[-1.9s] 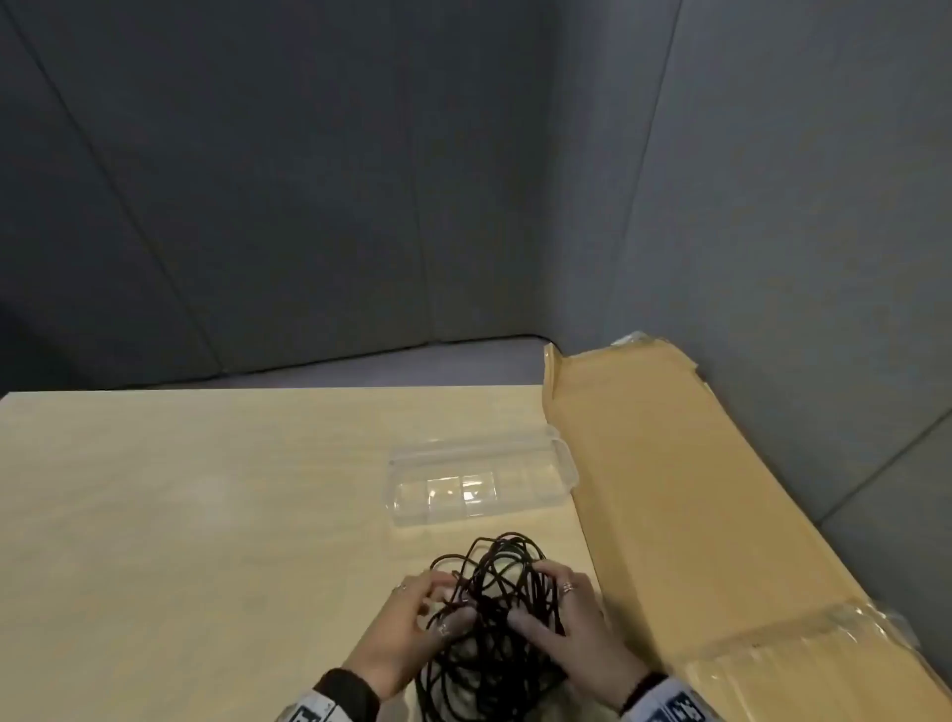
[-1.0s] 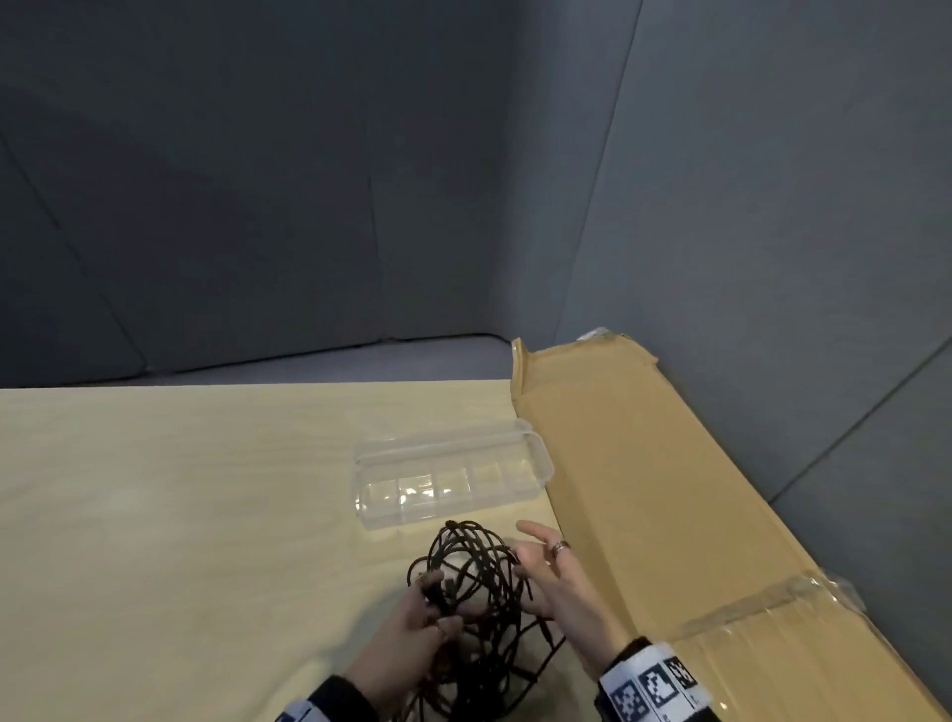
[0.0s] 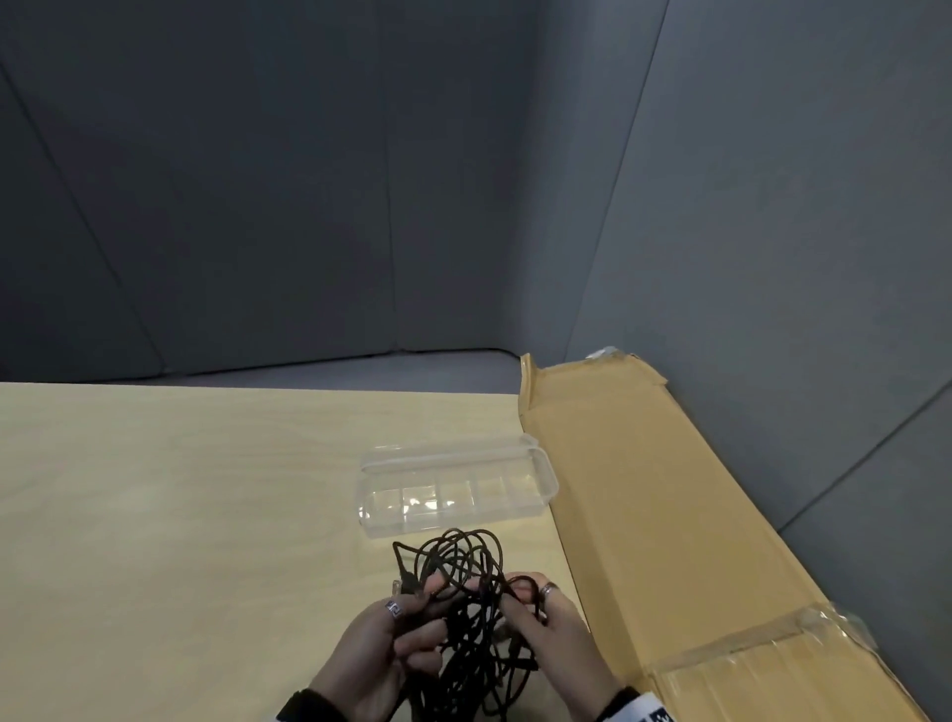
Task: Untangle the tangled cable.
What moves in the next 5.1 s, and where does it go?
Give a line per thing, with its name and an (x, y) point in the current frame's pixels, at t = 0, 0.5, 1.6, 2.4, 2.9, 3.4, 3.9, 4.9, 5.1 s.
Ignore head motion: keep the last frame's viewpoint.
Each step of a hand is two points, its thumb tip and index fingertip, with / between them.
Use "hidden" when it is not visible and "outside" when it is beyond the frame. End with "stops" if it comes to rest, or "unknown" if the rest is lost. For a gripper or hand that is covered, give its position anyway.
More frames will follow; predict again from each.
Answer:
tangled bundle of black cables: (467, 625) (440, 617) (418, 632) (419, 644) (429, 628) (421, 641) (416, 636) (372, 644) (372, 643)
left hand: (447, 616)/(450, 588) (444, 606)/(454, 584) (380, 613)/(321, 552) (353, 648)/(364, 629) (347, 553)/(365, 554) (375, 578)/(408, 591) (384, 562)/(386, 593) (317, 572)/(317, 568) (315, 568)/(320, 566)
right hand: (493, 597)/(490, 590) (464, 568)/(464, 560) (557, 585)/(539, 592) (464, 605)/(452, 587) (470, 573)/(457, 521) (421, 570)/(421, 584) (434, 563)/(448, 562) (509, 522)/(495, 544) (507, 514)/(488, 527)

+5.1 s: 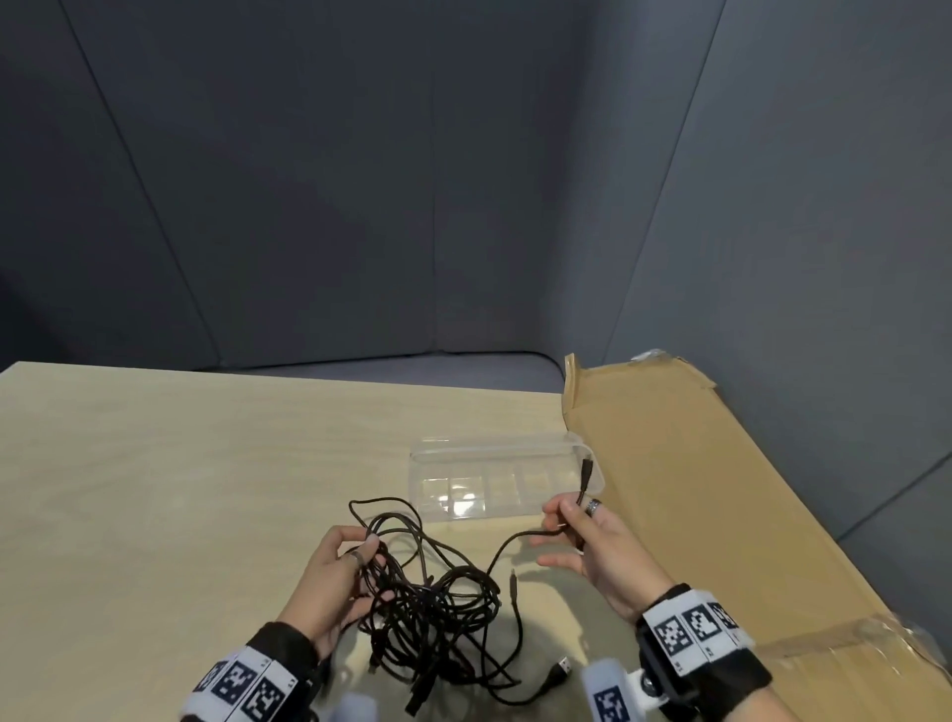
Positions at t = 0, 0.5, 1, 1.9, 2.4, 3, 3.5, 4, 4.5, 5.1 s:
tangled bundle of black cables: (431, 613) (429, 615) (425, 612) (403, 611) (413, 608) (419, 585) (454, 565) (463, 599) (447, 591) (448, 587)
left hand: (378, 542)/(382, 540) (374, 540)/(379, 537) (355, 551)/(363, 549) (327, 637)/(338, 582) (338, 590)/(352, 576) (337, 557)/(343, 565) (425, 522)/(438, 486) (457, 630)/(470, 557) (370, 590)/(409, 597) (410, 597)/(398, 609)
right hand: (560, 501)/(541, 512) (485, 530)/(469, 542) (509, 575)/(515, 590) (506, 588)/(502, 599) (467, 559)/(464, 533) (456, 606)/(444, 584) (394, 623)/(418, 577) (444, 486)/(449, 504) (581, 471)/(559, 485) (549, 498)/(520, 503)

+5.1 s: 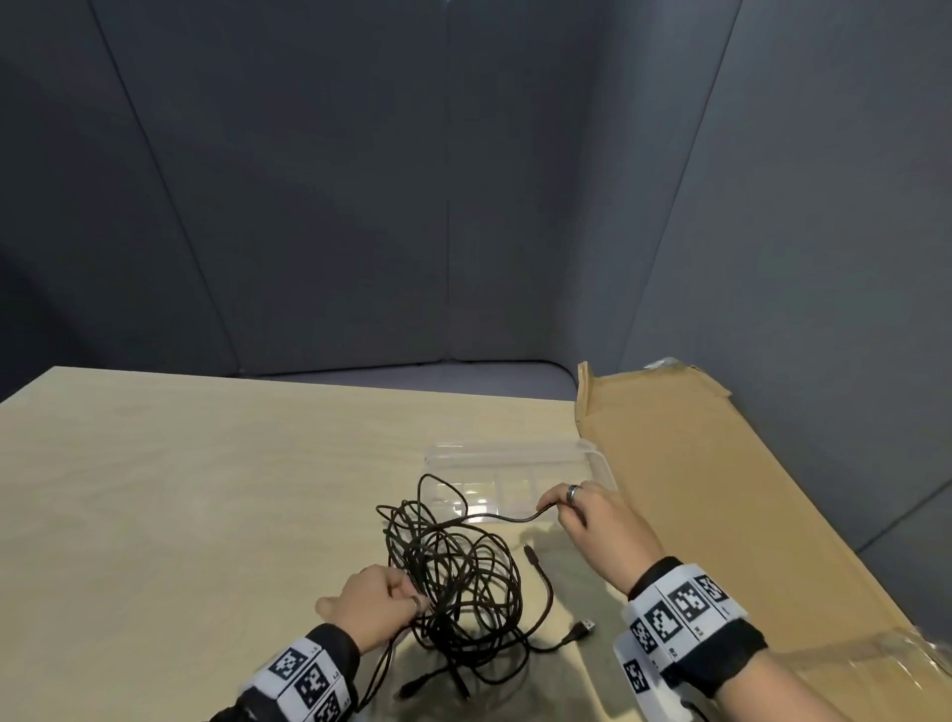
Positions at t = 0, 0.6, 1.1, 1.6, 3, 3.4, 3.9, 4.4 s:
tangled bundle of black cables: (463, 588) (444, 586) (441, 608) (447, 604) (457, 617) (463, 612) (476, 621) (480, 627)
thin black cable: hidden hidden hidden (425, 500) (415, 496) (350, 441) (270, 485) (326, 539)
left hand: (425, 598)/(413, 609) (445, 546)/(433, 515) (446, 523)/(428, 501) (413, 470)/(418, 494) (455, 485)/(452, 489) (362, 431)/(368, 447) (286, 459)/(299, 468) (423, 597)/(433, 595)
right hand: (562, 501)/(533, 506) (464, 525)/(443, 481) (473, 540)/(478, 531) (479, 538)/(471, 534) (481, 560)/(475, 554) (498, 560)/(494, 564) (534, 597)/(544, 602) (534, 575)/(546, 593)

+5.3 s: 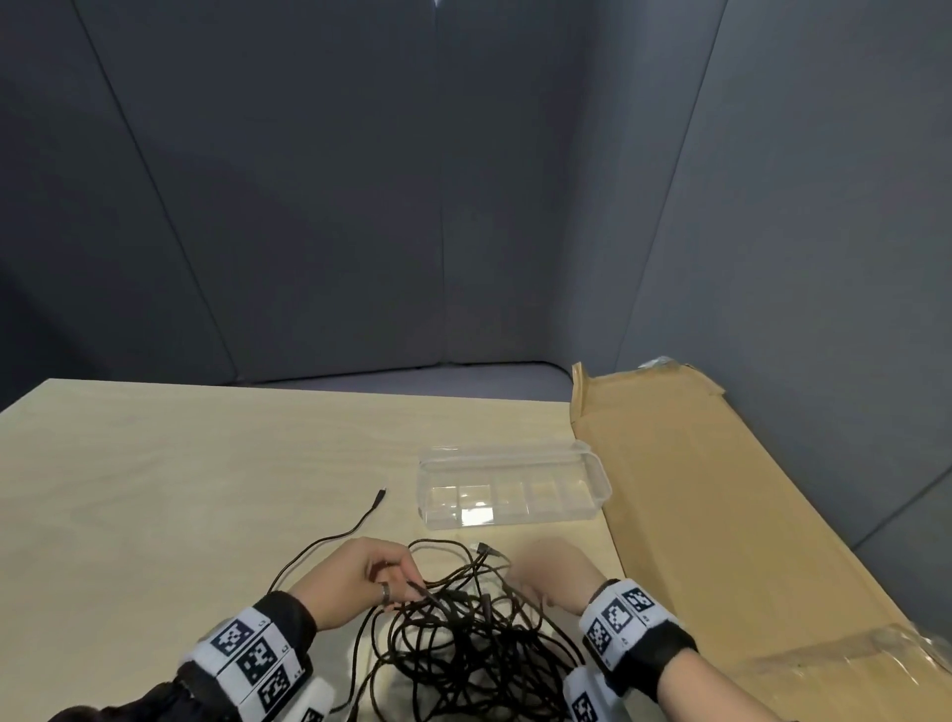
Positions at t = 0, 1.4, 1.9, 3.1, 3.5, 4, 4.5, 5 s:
tangled bundle of black cables: (470, 643) (414, 620) (428, 639) (397, 636) (398, 622) (400, 632) stops
thin black cable: (320, 543) (468, 437) (550, 435) (560, 372) (516, 400) (444, 442) (399, 458) (193, 501)
left hand: (419, 600)/(424, 598) (412, 425)/(416, 472) (477, 544)/(475, 538) (436, 546)/(438, 565) (442, 467)/(444, 493) (512, 545)/(471, 464) (409, 469)/(423, 470) (217, 516)/(211, 502)
right hand: (510, 566)/(511, 579) (472, 528)/(484, 459) (544, 411)/(533, 457) (588, 321)/(597, 366) (579, 390)/(574, 416) (463, 443)/(440, 457) (435, 430)/(436, 459) (472, 633)/(469, 580)

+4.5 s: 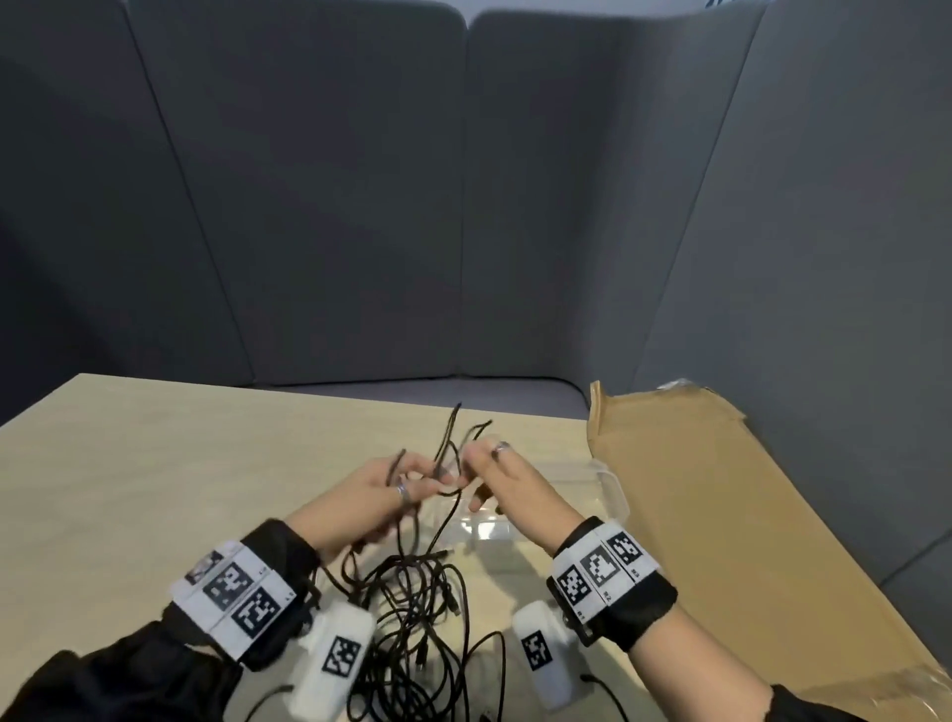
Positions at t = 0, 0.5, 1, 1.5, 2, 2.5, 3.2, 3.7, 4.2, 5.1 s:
tangled bundle of black cables: (412, 640) (420, 644) (469, 646) (525, 600) (500, 625) (516, 621) (531, 639) (549, 653) (509, 632) (503, 620)
thin black cable: (443, 469) (221, 502) (253, 551) stops
thick black cable: hidden hidden hidden (401, 532) (481, 483) (531, 459) (553, 471) (583, 463) (685, 424) (526, 365)
left hand: (436, 480)/(450, 481) (239, 517)/(233, 502) (409, 578)/(413, 512) (411, 503)/(387, 528) (481, 457)/(490, 482) (486, 567)/(483, 528) (494, 528)/(494, 530) (532, 605)/(544, 554) (435, 577)/(435, 583) (519, 348)/(540, 379)
right hand: (463, 443)/(462, 471) (487, 649)/(484, 595) (523, 649)/(524, 580) (618, 601)/(629, 623) (483, 630)/(488, 556) (543, 541)/(538, 558) (588, 542)/(600, 535) (594, 406)/(608, 444) (754, 371)/(730, 394) (478, 583)/(473, 581)

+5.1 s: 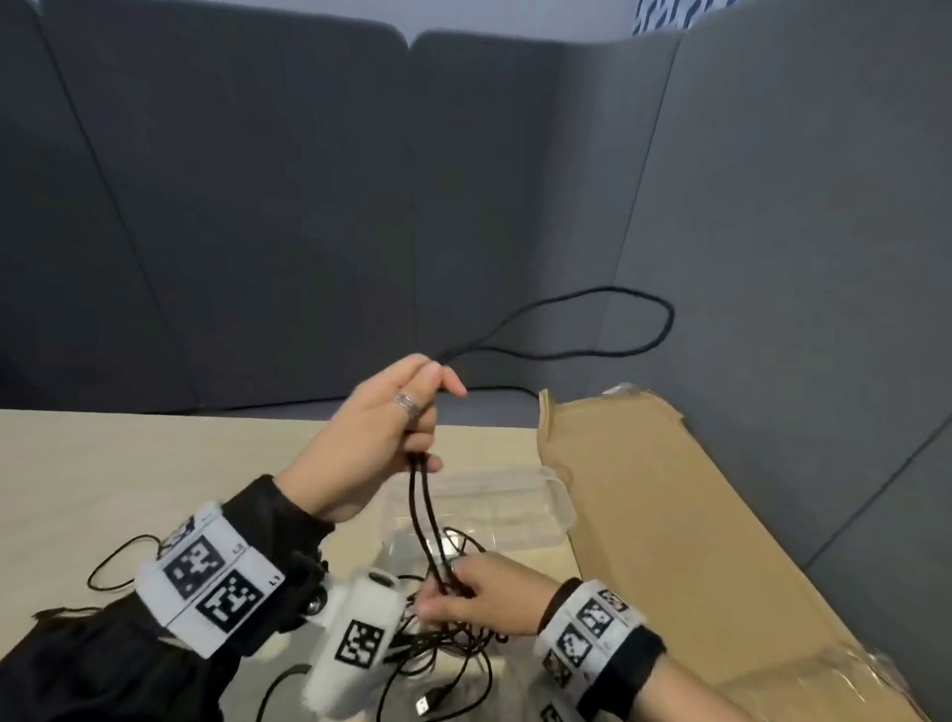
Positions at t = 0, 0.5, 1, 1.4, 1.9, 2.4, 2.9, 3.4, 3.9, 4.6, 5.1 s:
tangled bundle of black cables: (443, 640) (434, 645) (457, 638) (457, 638) (450, 643) (423, 648) (457, 614) (457, 614) (445, 644) (444, 648) (451, 642)
thick black cable: (454, 380) (298, 387) (447, 445) (458, 467) (411, 449) (392, 396) (383, 465) (444, 429) (323, 344) (211, 370) (360, 528)
left hand: (438, 364)/(460, 394) (268, 314)/(269, 351) (459, 468)/(410, 456) (481, 502)/(434, 466) (418, 439)/(376, 429) (369, 355)/(339, 367) (366, 423)/(352, 438) (472, 437)/(453, 428) (329, 329)/(289, 330) (240, 325)/(225, 353) (388, 501)/(387, 502)
right hand: (416, 605)/(413, 603) (486, 528)/(487, 553) (434, 507)/(425, 506) (437, 539)/(419, 520) (464, 597)/(454, 584) (404, 637)/(407, 601) (465, 441)/(449, 482) (448, 360)/(440, 385) (431, 641)/(443, 634) (442, 592)/(445, 594) (435, 528)/(432, 495)

